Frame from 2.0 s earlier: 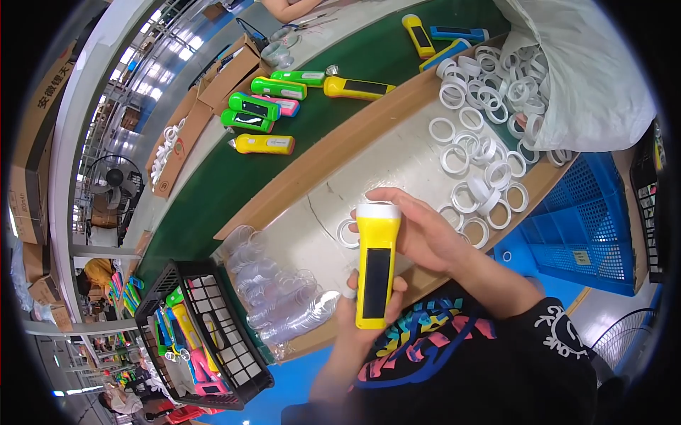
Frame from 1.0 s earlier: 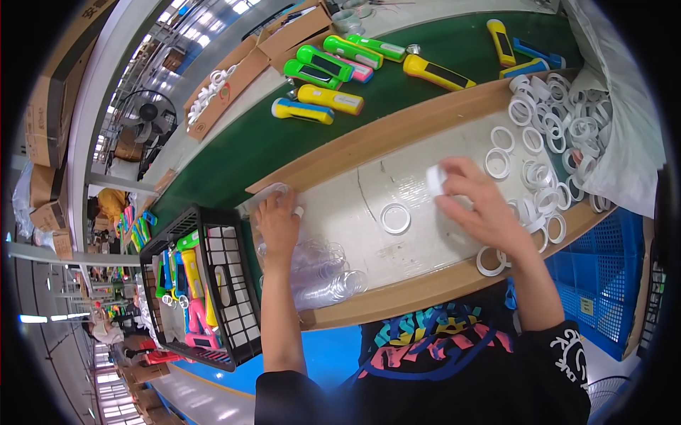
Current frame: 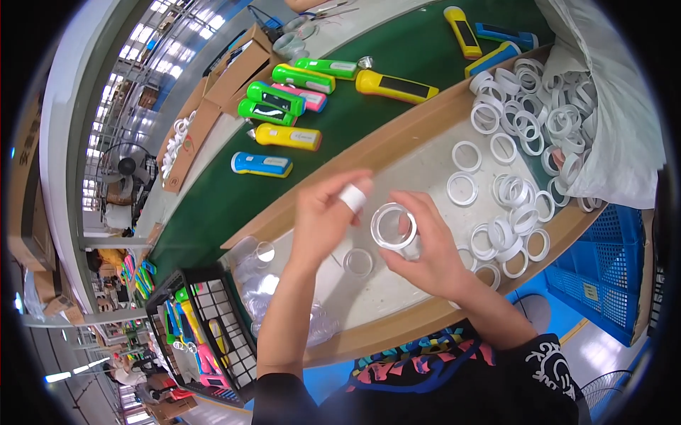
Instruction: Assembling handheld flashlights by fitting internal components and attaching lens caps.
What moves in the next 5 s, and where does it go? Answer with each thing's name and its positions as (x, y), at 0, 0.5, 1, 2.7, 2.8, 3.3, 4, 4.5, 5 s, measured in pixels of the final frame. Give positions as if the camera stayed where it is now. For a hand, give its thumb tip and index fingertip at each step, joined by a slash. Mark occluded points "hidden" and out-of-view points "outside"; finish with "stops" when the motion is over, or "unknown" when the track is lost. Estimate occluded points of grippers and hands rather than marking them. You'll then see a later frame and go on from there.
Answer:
yellow and pink flashlight: (396, 87) (397, 79) (285, 160) (396, 319) (401, 286) (374, 265) (354, 297) (376, 295) (381, 293)
white lens cap ring: (394, 226) (405, 209) (388, 220) (471, 274) (459, 235) (433, 243) (399, 253) (398, 247) (396, 241)
left hand: (366, 189)/(369, 176) (390, 94)/(387, 71) (286, 177)/(281, 129) (362, 348)/(369, 316) (369, 327)/(377, 295) (347, 311)/(356, 277) (342, 329)/(347, 292) (363, 318)/(356, 276) (347, 305)/(378, 288)
right hand: (388, 251)/(393, 193) (399, 237)/(415, 178) (381, 247)/(394, 182) (429, 270)/(411, 257) (424, 237)/(410, 239) (384, 213)/(371, 235) (391, 270)/(365, 251) (403, 243)/(385, 246) (395, 225)/(373, 223)

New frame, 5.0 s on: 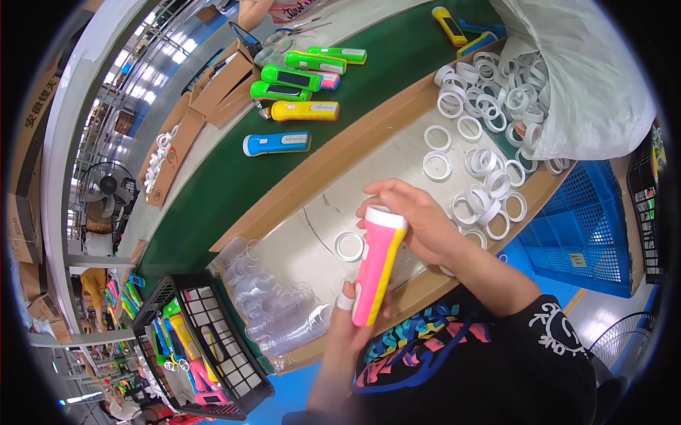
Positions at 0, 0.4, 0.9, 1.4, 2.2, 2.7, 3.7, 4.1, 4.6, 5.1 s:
yellow and pink flashlight: (378, 268) (267, 218) (247, 149) stops
green and blue flashlight: (292, 79) (292, 79) (292, 79) (292, 79) (287, 98) (292, 121) (306, 180) (301, 169) (298, 178) (298, 178)
yellow and green flashlight: (315, 63) (315, 63) (315, 63) (315, 63) (289, 83) (272, 121) (333, 184) (333, 176) (326, 187) (326, 187)
pink and blue flashlight: (325, 80) (325, 80) (325, 80) (325, 80) (327, 85) (317, 142) (349, 169) stops
yellow and green flashlight: (337, 55) (337, 55) (337, 55) (337, 55) (313, 69) (299, 102) (377, 162) stops
yellow and pink flashlight: (305, 110) (305, 110) (305, 110) (305, 110) (305, 110) (305, 110) (333, 85) (385, 58) (419, 144) (419, 144)
green flashlight with black panel: (281, 93) (281, 93) (281, 93) (281, 93) (281, 93) (281, 93) (343, 49) (348, 37) (425, 90) (425, 90)
white lens cap ring: (386, 217) (252, 175) (224, 158) stops
white lens cap ring: (436, 166) (418, 192) (396, 224) (414, 196) (414, 196) (414, 196) (414, 196) (414, 196) (408, 217) (400, 239)
left hand: (346, 283)/(373, 268) (260, 234)/(279, 227) (336, 95)/(332, 70) (303, 86)/(287, 76) (297, 70)/(279, 85) (292, 115)/(279, 110) (363, 221)/(313, 187) (360, 209)/(311, 178) (374, 249)/(351, 219) (368, 290)/(373, 270)
right hand: (385, 191)/(364, 196) (418, 185)/(422, 157) (406, 229)/(399, 220) (411, 121)/(403, 92) (306, 70)/(307, 66) (290, 110)/(298, 91) (353, 87)/(323, 73) (391, 73)/(384, 60) (443, 191)/(430, 166) (430, 241)/(417, 238)

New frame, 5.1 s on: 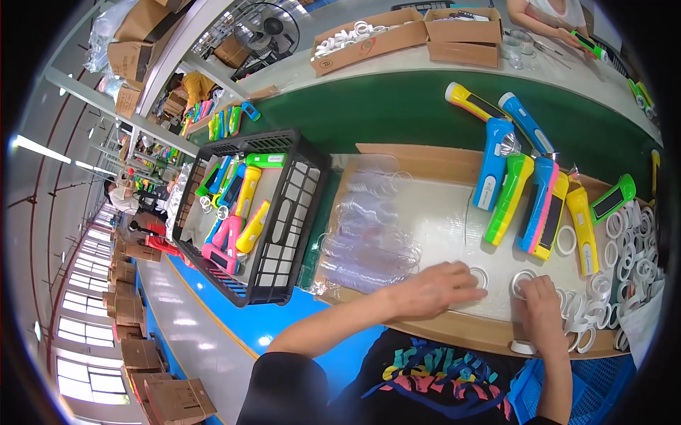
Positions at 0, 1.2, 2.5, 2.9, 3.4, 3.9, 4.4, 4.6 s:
green and blue flashlight: (493, 165) (493, 165) (484, 238) (470, 244) (473, 322) (503, 253) (504, 255) (494, 271)
white lens cap ring: (524, 284) (506, 234) (517, 222) (521, 246) (538, 341) (530, 248) (534, 258) (535, 264)
left hand: (457, 297)/(479, 287) (476, 214)/(481, 203) (436, 269)/(469, 229) (402, 280)/(462, 242) (446, 331)/(471, 291) (447, 275)/(479, 247) (458, 264)/(491, 244) (459, 285)/(484, 252)
right hand: (526, 304)/(524, 293) (490, 262)/(512, 207) (506, 244)/(523, 194) (510, 275)/(524, 232) (504, 344)/(509, 295) (535, 216)/(507, 226) (540, 228)/(512, 234) (549, 234)/(525, 227)

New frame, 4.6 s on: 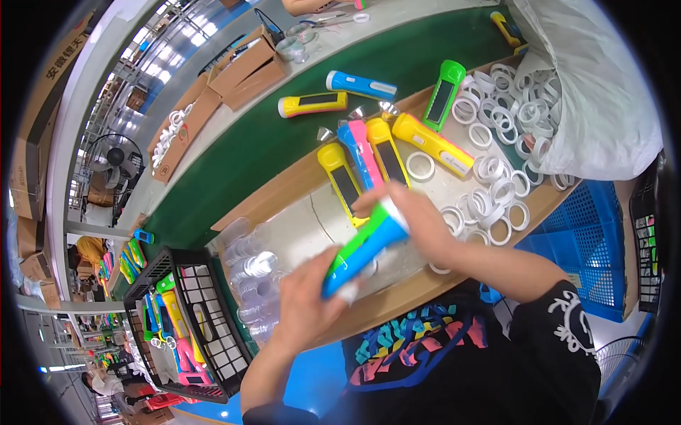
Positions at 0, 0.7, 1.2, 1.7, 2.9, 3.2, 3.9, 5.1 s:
green and blue flashlight: (364, 248) (383, 260) (396, 312) (335, 252) (331, 94) stops
yellow and green flashlight: (344, 184) (344, 184) (344, 184) (344, 184) (344, 184) (344, 184) (310, 256) (350, 281)
white lens cap ring: (396, 214) (392, 225) (401, 257) (334, 203) (300, 98) stops
white lens cap ring: (420, 166) (420, 166) (420, 166) (420, 166) (367, 220) (371, 219) (378, 211) (373, 228)
left hand: (345, 279)/(338, 242) (380, 288)/(379, 258) (405, 328)/(414, 289) (346, 264)/(347, 245) (304, 244)/(302, 240) (337, 206)/(336, 198) (305, 266)/(303, 232) (337, 310)/(337, 264)
right hand: (383, 184)/(362, 195) (388, 200)/(370, 193) (405, 240)/(397, 232) (411, 216)/(415, 197) (387, 201)/(363, 216) (394, 197)/(365, 207) (398, 194)/(372, 201) (389, 210)/(362, 208)

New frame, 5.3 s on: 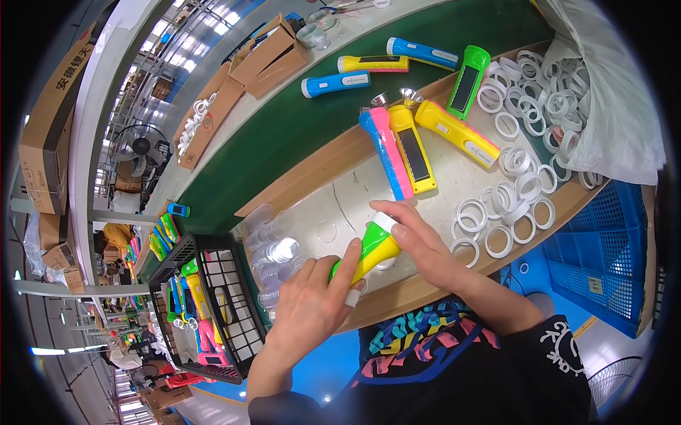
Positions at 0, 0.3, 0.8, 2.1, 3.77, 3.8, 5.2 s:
yellow and green flashlight: (367, 252) (364, 303) (364, 280) (408, 296) (395, 246) (390, 244) (398, 266)
white lens cap ring: (385, 223) (393, 286) (393, 238) (411, 244) (397, 206) (391, 205) (405, 216)
left hand: (350, 288)/(355, 244) (362, 312)/(363, 264) (364, 277)/(368, 240) (421, 327)/(426, 296) (396, 281)/(383, 233) (395, 279)/(380, 232) (401, 297)/(408, 268)
right hand: (398, 225)/(377, 202) (406, 291)/(374, 250) (399, 239)/(372, 204) (418, 231)/(407, 227) (404, 207)/(395, 191) (402, 204)/(394, 188) (418, 210)/(392, 194)

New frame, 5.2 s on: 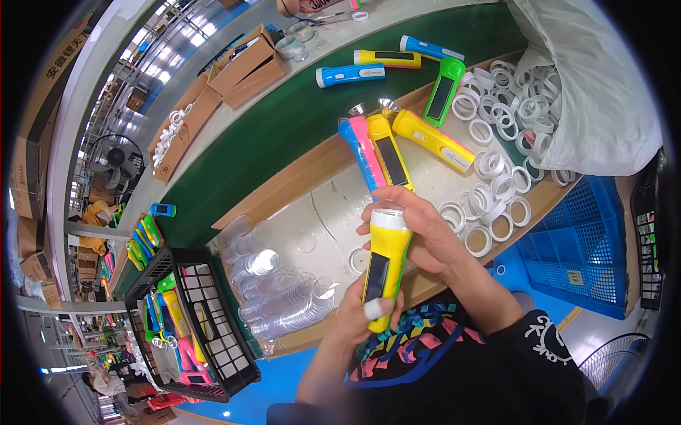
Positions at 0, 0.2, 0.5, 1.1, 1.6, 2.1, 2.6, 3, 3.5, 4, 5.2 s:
yellow and green flashlight: (385, 270) (393, 270) (343, 236) (307, 92) stops
pink and blue flashlight: (364, 155) (364, 155) (364, 155) (364, 155) (364, 155) (328, 201) (339, 275) (338, 275) (397, 301) (386, 263) (394, 236)
white lens cap ring: (390, 219) (397, 218) (340, 185) (278, 103) stops
white lens cap ring: (361, 260) (361, 260) (361, 260) (362, 252) (392, 222) (401, 212) (370, 224) (403, 241) (455, 268) (421, 237) (404, 199)
clear plastic lens: (305, 242) (305, 242) (305, 242) (310, 250) (392, 222) (402, 212) hidden hidden hidden hidden hidden
left hand: (389, 302)/(393, 273) (404, 298)/(402, 276) (354, 252)/(350, 241) (313, 253)/(301, 236) (351, 203)/(338, 184) (323, 216)/(316, 193) (332, 318)/(324, 268) (332, 307)/(335, 260) (383, 314)/(397, 279) (384, 305)/(383, 266) (377, 261)/(382, 233)
right hand: (402, 213)/(375, 200) (389, 222)/(375, 207) (380, 221)/(381, 193) (370, 271)/(357, 240) (390, 243)/(394, 197) (402, 235)/(403, 187) (377, 249)/(366, 202) (409, 254)/(385, 223) (463, 295)/(437, 248) (423, 248)/(405, 219) (404, 169)/(383, 180)

